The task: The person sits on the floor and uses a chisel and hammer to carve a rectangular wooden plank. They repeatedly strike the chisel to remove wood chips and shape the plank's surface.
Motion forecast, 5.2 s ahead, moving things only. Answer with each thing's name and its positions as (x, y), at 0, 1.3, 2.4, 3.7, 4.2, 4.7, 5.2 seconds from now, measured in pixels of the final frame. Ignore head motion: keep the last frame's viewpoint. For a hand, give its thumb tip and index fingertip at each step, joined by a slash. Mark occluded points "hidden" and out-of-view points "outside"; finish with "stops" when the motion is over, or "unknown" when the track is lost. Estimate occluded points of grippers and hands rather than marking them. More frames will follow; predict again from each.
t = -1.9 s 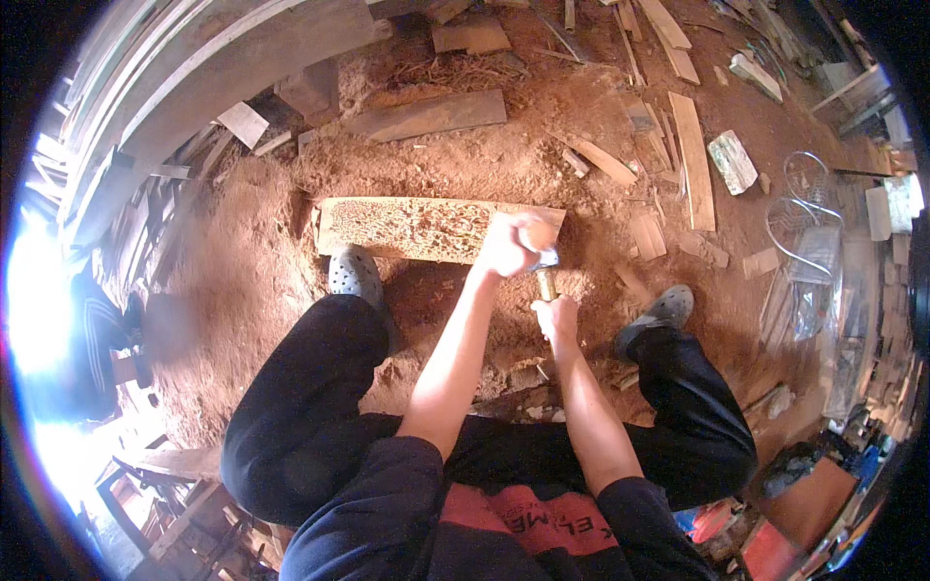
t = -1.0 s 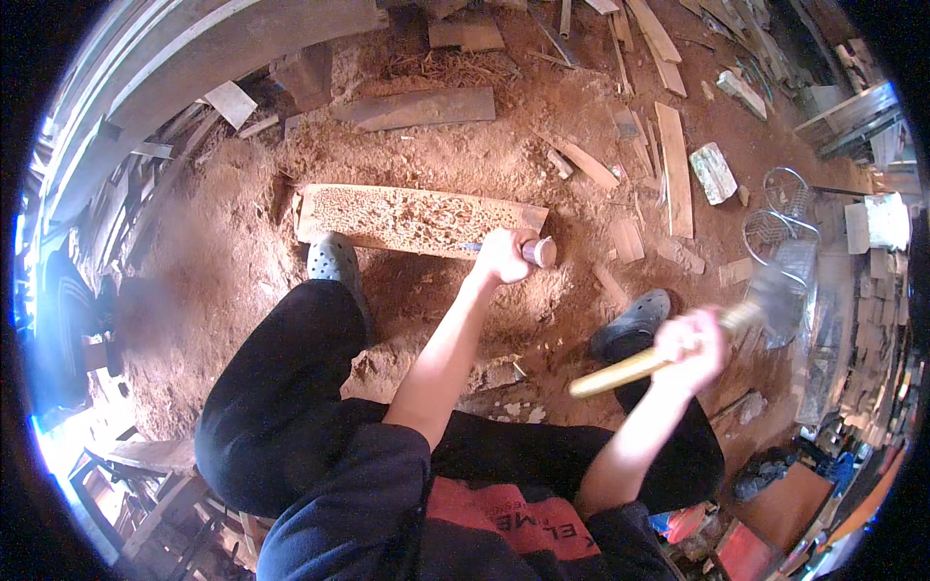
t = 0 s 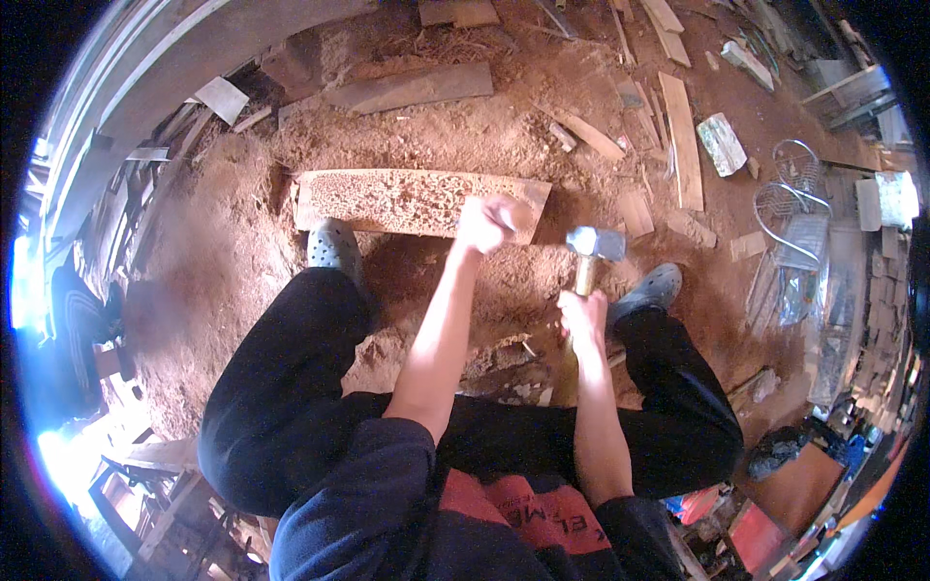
wooden-handled chisel: (503, 216) (520, 234) (524, 250) (523, 235) (358, 170) (513, 248) (516, 248)
steel-headed hammer with wooden handle: (587, 269) (542, 267) (715, 313) (585, 272) (533, 260) (538, 270) (539, 273)
left hand: (511, 225)/(513, 212) (542, 251)/(541, 230) (549, 268)/(553, 259) (543, 250)/(546, 238) (388, 186)/(381, 170) (529, 271)/(540, 251) (530, 268)/(539, 252)
right hand: (564, 295)/(565, 304) (531, 286)/(535, 292) (681, 310)/(692, 310) (558, 298)/(561, 305) (526, 287)/(529, 294) stops

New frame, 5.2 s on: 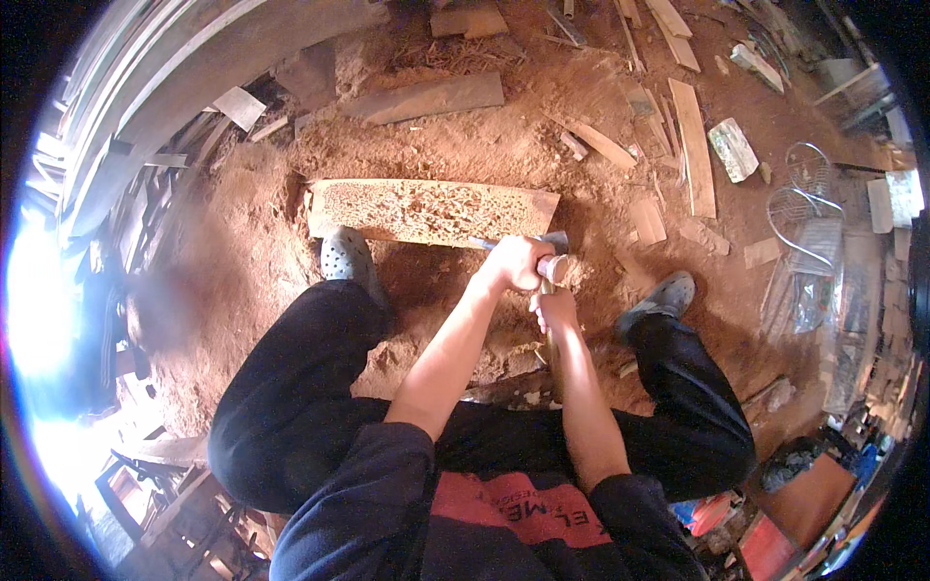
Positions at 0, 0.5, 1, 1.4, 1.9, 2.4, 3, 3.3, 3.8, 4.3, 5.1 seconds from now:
wooden-handled chisel: (523, 257) (522, 249) (518, 243) (516, 231) (474, 202) (520, 241) (516, 244) (517, 243) (517, 238) (516, 237) (363, 191)
steel-headed hammer with wooden handle: (548, 282) (722, 342) (676, 315) (577, 277) (553, 279) (553, 279) (552, 279) (554, 278) (730, 334) (695, 308) (542, 277)
left hand: (537, 277)/(546, 261) (537, 264)/(544, 249) (533, 256)/(541, 238) (527, 245)/(532, 231) (491, 211)/(487, 208) (542, 259)/(551, 242) (534, 258)/(540, 243) (537, 256)/(542, 241) (536, 249)/(540, 235) (536, 245)/(540, 233) (378, 204)/(367, 181)
right hand: (535, 300)/(537, 307) (693, 316)/(699, 330) (633, 296)/(648, 300) (567, 302)/(570, 308) (542, 309)/(545, 315) (545, 307)/(548, 315) (545, 307)/(547, 314) (542, 308)/(548, 310) (699, 301)/(703, 325) (644, 285)/(651, 293) (534, 306)/(535, 314)

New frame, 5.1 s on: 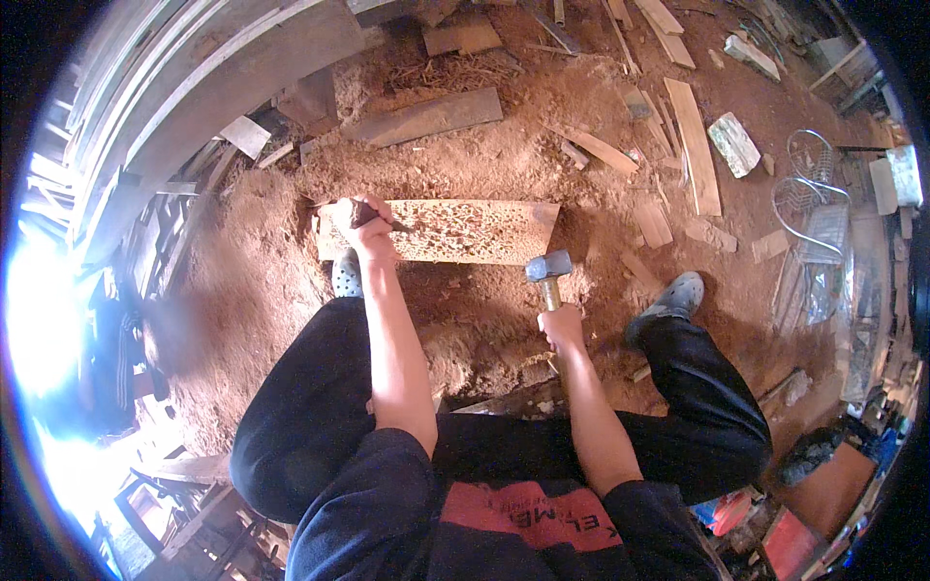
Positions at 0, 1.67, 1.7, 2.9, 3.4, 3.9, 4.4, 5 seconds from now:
wooden-handled chisel: (369, 215) (534, 246) (530, 248) (533, 242) (532, 241) (455, 218) (556, 257) (538, 254)
steel-headed hammer with wooden handle: (551, 288) (697, 309) (720, 315) (578, 296) (545, 291) (547, 286) (548, 298) (677, 275)
left hand: (384, 226)/(373, 205) (550, 263)/(551, 245) (549, 262)/(550, 244) (549, 255)/(554, 237) (547, 258)/(552, 237) (475, 235)/(470, 221) (566, 273)/(578, 252) (558, 270)/(557, 254)
right hand: (545, 317)/(546, 324) (644, 316)/(653, 319) (667, 312)/(681, 316) (560, 323)/(564, 327) (539, 316)/(552, 316) (544, 315)/(547, 315) (543, 314)/(551, 320) (634, 297)/(649, 291)

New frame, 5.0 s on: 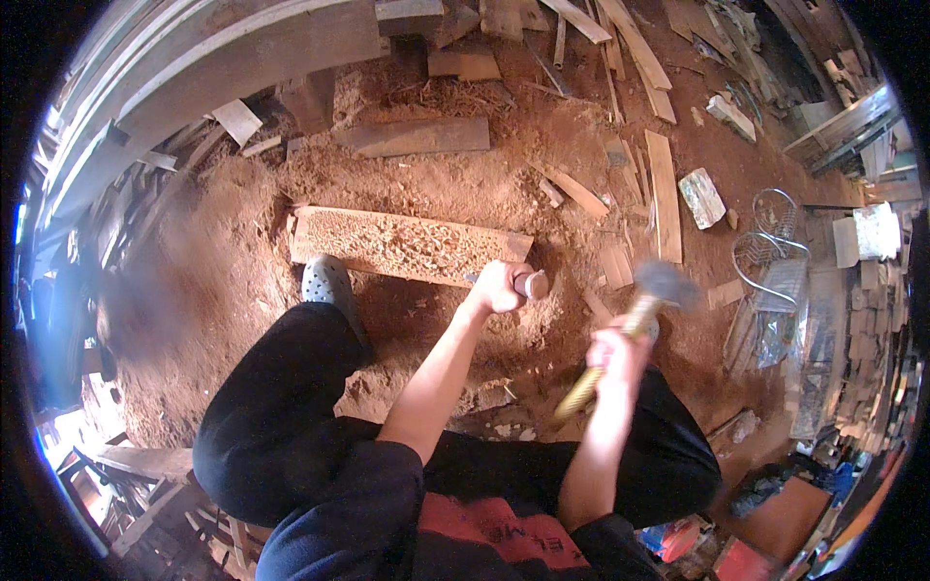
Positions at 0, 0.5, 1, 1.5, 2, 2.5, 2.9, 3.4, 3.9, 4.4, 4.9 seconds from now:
wooden-handled chisel: (510, 282) (505, 269) (510, 268) (462, 247) (507, 270) (523, 287) (528, 281) (513, 296) (503, 267) (512, 266) (511, 265)
steel-headed hammer with wooden handle: (642, 312) (598, 313) (566, 311) (515, 323) (522, 307) (517, 323) (511, 324) (519, 307) (580, 298) (579, 294) (558, 296)
left hand: (528, 299)/(528, 284) (516, 280)/(517, 265) (517, 285)/(524, 267) (478, 269)/(473, 258) (518, 286)/(524, 268) (536, 309)/(545, 295) (542, 304)/(553, 283) (522, 312)/(530, 298) (518, 281)/(517, 268) (522, 286)/(523, 268) (526, 281)/(525, 267)
right hand: (601, 330)/(615, 325) (564, 337)/(568, 339) (536, 333)/(538, 340) (505, 353)/(510, 355) (515, 334)/(516, 338) (514, 331)/(515, 335) (500, 334)/(508, 337) (502, 323)/(504, 333) (544, 316)/(554, 319) (549, 326)/(557, 326) (535, 316)/(538, 324)

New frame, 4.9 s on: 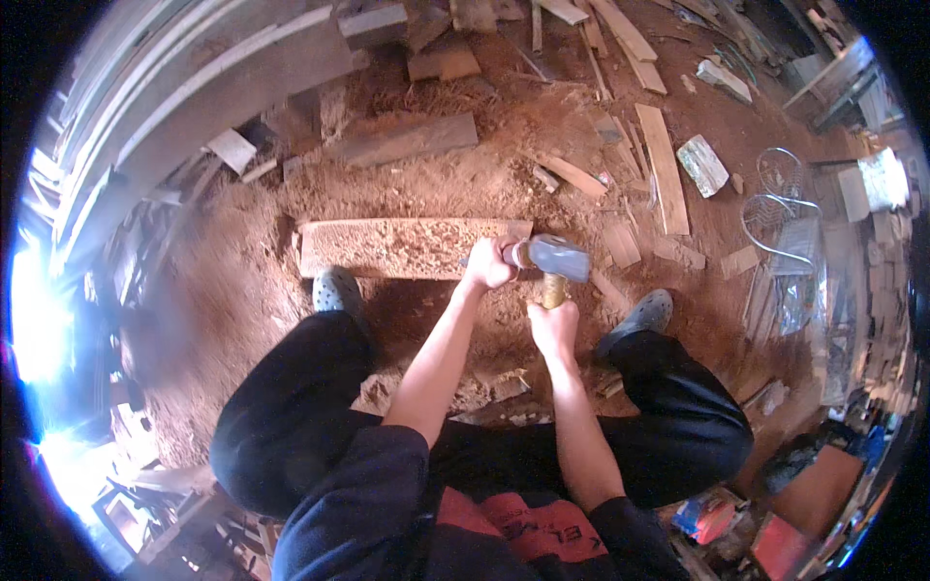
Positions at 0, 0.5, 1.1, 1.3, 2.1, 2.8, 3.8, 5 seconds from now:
wooden-handled chisel: (506, 256) (511, 277) (430, 254) (496, 256) (524, 261) (520, 265) (481, 234) (517, 247)
steel-headed hammer with wooden handle: (555, 280) (570, 294) (534, 307) (532, 309) (594, 291) (686, 347) (529, 307) (584, 290)
left hand: (522, 270)/(520, 255) (526, 287)/(526, 273) (431, 256)/(423, 239) (508, 270)/(515, 256) (538, 268)/(539, 257) (535, 270)/(535, 259) (494, 247)/(494, 238) (531, 245)/(534, 231)
right hand: (534, 303)/(539, 311) (545, 327)/(549, 334) (524, 336)/(526, 342) (520, 337)/(524, 343) (564, 322)/(573, 318) (631, 327)/(647, 335) (525, 333)/(531, 338) (555, 313)/(563, 315)

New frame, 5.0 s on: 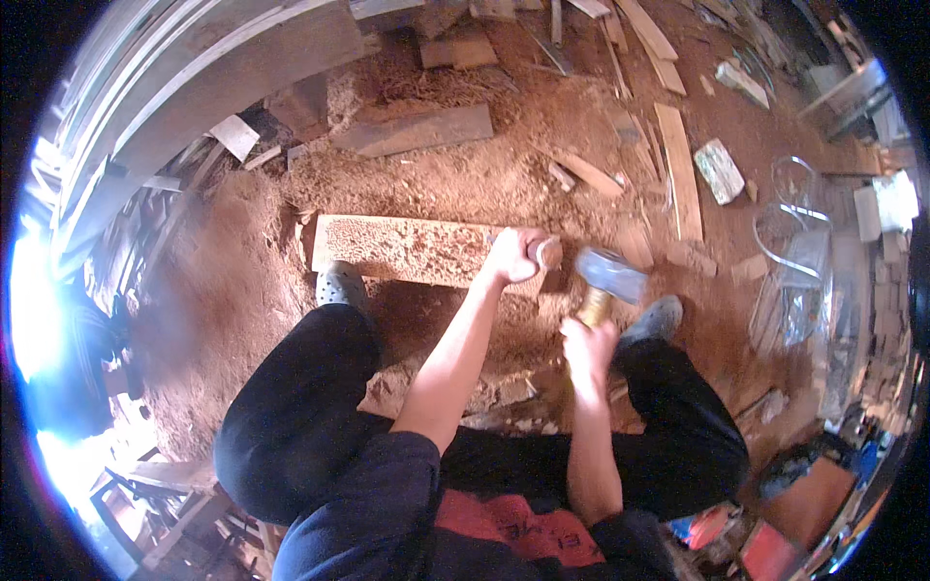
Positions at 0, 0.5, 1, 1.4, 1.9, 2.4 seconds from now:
wooden-handled chisel: (530, 250) (530, 250) (533, 258) (415, 218) (444, 246) (439, 265)
steel-headed hammer with wooden handle: (599, 299) (585, 290) (586, 303) (543, 311) (534, 294) (517, 257)
left hand: (546, 249)/(549, 233) (545, 257)/(548, 242) (547, 267)/(549, 254) (432, 232)/(422, 212) (475, 230)/(456, 206) (472, 255)/(458, 221)
right hand: (568, 321)/(576, 324) (556, 308)/(564, 315) (562, 336)/(565, 340) (538, 339)/(540, 344) (523, 322)/(533, 327) (516, 284)/(536, 275)

